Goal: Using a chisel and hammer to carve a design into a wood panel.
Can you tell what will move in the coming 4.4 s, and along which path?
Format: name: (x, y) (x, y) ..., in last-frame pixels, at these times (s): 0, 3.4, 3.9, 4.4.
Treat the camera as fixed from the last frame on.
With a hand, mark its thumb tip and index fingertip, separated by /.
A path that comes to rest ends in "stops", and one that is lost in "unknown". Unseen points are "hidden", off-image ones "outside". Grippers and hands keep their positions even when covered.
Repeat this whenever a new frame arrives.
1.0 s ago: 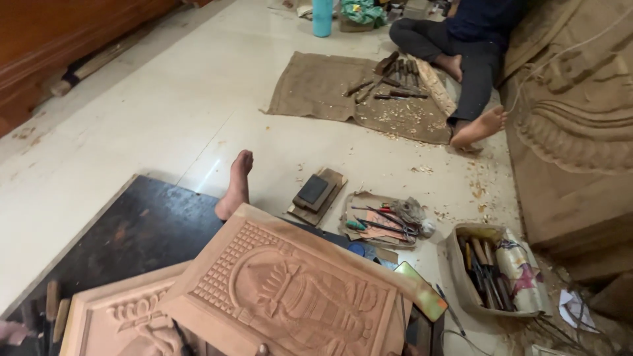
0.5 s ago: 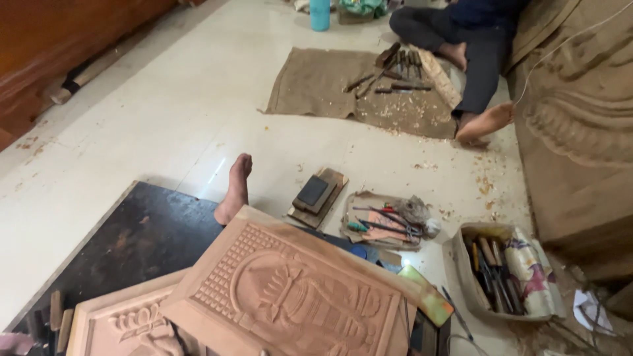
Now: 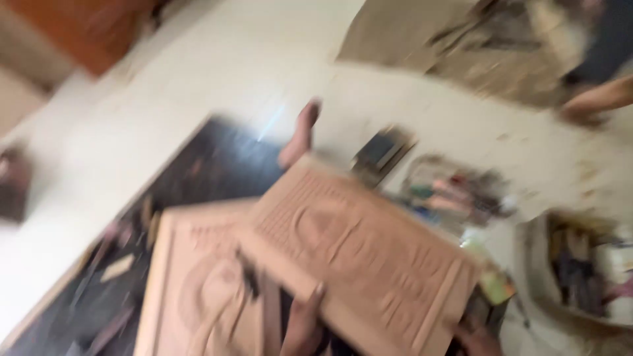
wood panel with carved deity figure: (356, 255) outside outside outside
left hand: (323, 295)/(323, 280) outside (337, 270)/(355, 229) (252, 240)/(262, 223)

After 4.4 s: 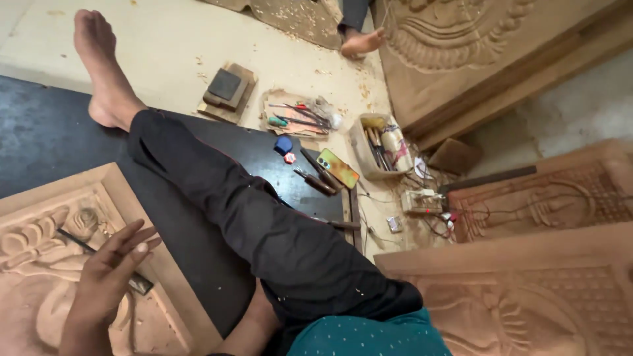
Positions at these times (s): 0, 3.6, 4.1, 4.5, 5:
green and orange smartphone: (338, 168) (338, 168) (338, 168) (359, 174) (353, 176)
right hand: (137, 100)/(171, 73) (377, 221)/(377, 214) unknown

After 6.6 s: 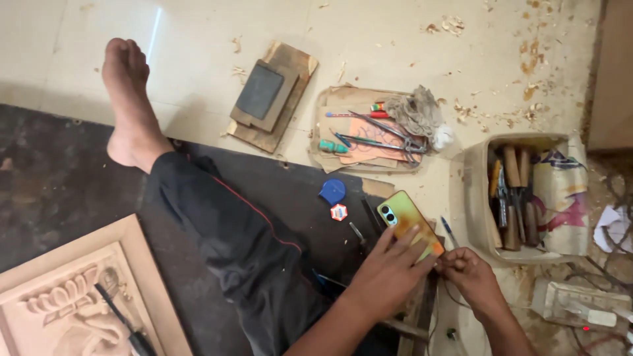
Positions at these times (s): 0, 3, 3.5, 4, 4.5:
dark-handled carving chisel: (129, 326) outside outside outside outside
ball-peen hammer: outside outside outside outside (64, 349)
left hand: (416, 283)/(431, 257) outside outside outside outside
right hand: (442, 266)/(446, 260) outside outside outside outside

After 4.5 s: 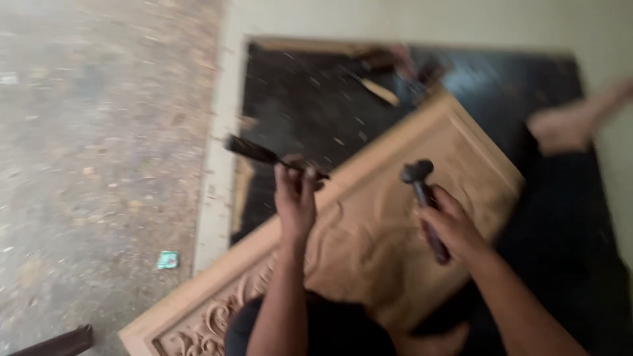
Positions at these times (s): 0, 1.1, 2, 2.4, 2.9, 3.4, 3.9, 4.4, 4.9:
dark-handled carving chisel: (275, 159) (396, 236) (469, 283) (461, 277) (459, 274) stops
ball-peen hammer: (426, 203) (546, 343) (553, 325) (535, 317) (524, 315) (510, 318) (498, 321) (495, 323) (507, 317)
left hand: (310, 169)/(302, 160) (407, 264)/(413, 243) (481, 305)/(483, 288) (478, 302)/(470, 282) (474, 299)/(470, 279) (474, 297)/(472, 277) stops
right hand: (418, 208)/(421, 207) (506, 334)/(505, 327) (529, 324)/(517, 322) (528, 333)/(507, 317) (523, 325)/(501, 318) (484, 324)/(484, 322) (508, 325)/(478, 321) (482, 318)/(470, 317) (483, 316)/(482, 314)

